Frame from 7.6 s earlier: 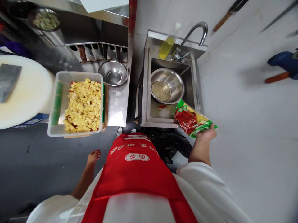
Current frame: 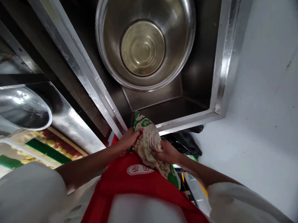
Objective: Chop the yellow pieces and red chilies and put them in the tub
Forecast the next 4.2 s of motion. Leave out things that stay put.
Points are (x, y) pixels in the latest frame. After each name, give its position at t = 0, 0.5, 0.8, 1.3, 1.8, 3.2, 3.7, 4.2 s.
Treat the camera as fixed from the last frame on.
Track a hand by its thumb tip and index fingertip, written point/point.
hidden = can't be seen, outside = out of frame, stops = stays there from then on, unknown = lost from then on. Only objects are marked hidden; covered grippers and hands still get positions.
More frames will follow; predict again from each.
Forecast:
green and red chili bag: (151, 146) (144, 147) (145, 145) (145, 140) (145, 138) (140, 137) (144, 138) (147, 138)
right hand: (154, 153)/(155, 151) (141, 165)/(144, 155) (135, 153)/(144, 149) (141, 151)/(146, 145) (142, 150)/(147, 145) (139, 145)/(146, 142) (142, 146)/(147, 143) (155, 156)/(160, 136)

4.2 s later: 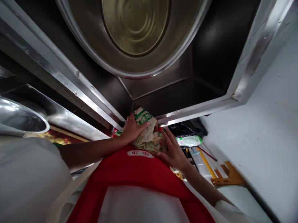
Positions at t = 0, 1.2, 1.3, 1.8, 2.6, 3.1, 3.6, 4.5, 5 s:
green and red chili bag: (147, 132) (145, 127) (145, 126) (145, 134) (150, 136) (149, 132) (149, 129) outside outside
right hand: (155, 150)/(160, 129) (146, 128)/(147, 117) (146, 128)/(147, 116) (149, 125)/(153, 114) (151, 132)/(151, 130) (148, 134)/(148, 129) (149, 127)/(149, 127) unknown

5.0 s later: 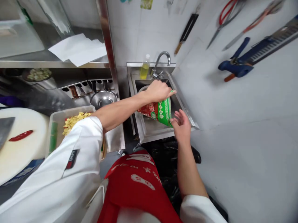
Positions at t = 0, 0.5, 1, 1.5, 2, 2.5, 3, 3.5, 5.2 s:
green and red chili bag: (157, 110) (170, 124) (156, 127) outside outside hidden outside outside outside
single red chili: (21, 136) (21, 136) (21, 136) (21, 136) (21, 136) (21, 136) (21, 136) (20, 138) outside
left hand: (176, 92)/(166, 94) (181, 100)/(176, 101) (160, 100)/(160, 112) (69, 166)/(81, 175) unknown
right hand: (171, 119)/(179, 109) (175, 104)/(175, 111) (157, 93)/(163, 101) unknown

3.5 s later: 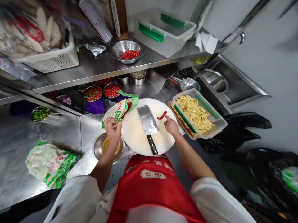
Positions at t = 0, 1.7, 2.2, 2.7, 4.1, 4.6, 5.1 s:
black-handled cleaver: (148, 122) (148, 122) (149, 122) (157, 123) (170, 118) (159, 110) (156, 110)
single red chili: (162, 116) (139, 131) (139, 131) (139, 131) hidden hidden hidden
left hand: (120, 122)/(117, 119) (130, 107)/(129, 105) (130, 111)/(127, 108) (126, 107)/(123, 106) (140, 135)/(137, 117) (141, 126)/(140, 115) (196, 106)/(191, 101)
right hand: (166, 123)/(164, 118) (147, 139)/(144, 135) (154, 150)/(154, 139) (166, 150)/(166, 147) (190, 141)/(185, 139) (170, 130)/(167, 127) (215, 117)/(212, 116)

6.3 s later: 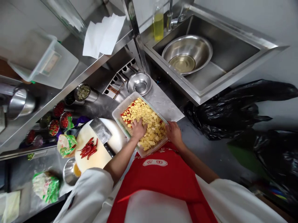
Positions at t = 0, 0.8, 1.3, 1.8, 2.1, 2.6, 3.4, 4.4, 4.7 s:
black-handled cleaver: (101, 132) (101, 132) (101, 132) (101, 132) (101, 132) (101, 132) (101, 132) (100, 141) (101, 137)
bunch of red chilies: (89, 149) (89, 149) (89, 149) (89, 149) (89, 149) (89, 149) (94, 147) (95, 143) (97, 143)
left hand: (147, 123)/(141, 118) (156, 124)/(153, 116) (157, 135)/(154, 122) (137, 116)/(131, 110) (145, 147)/(147, 133) (134, 110)/(136, 110) (96, 153)/(91, 141) (101, 146)/(96, 140) (100, 146)/(100, 140)
right hand: (166, 125)/(165, 122) (166, 124)/(165, 123) (167, 125)/(165, 123) (167, 125)/(166, 123) (167, 125)/(166, 123) (168, 125)/(167, 122) (140, 136)/(142, 127) (113, 154)/(112, 144) (115, 151)/(114, 144)

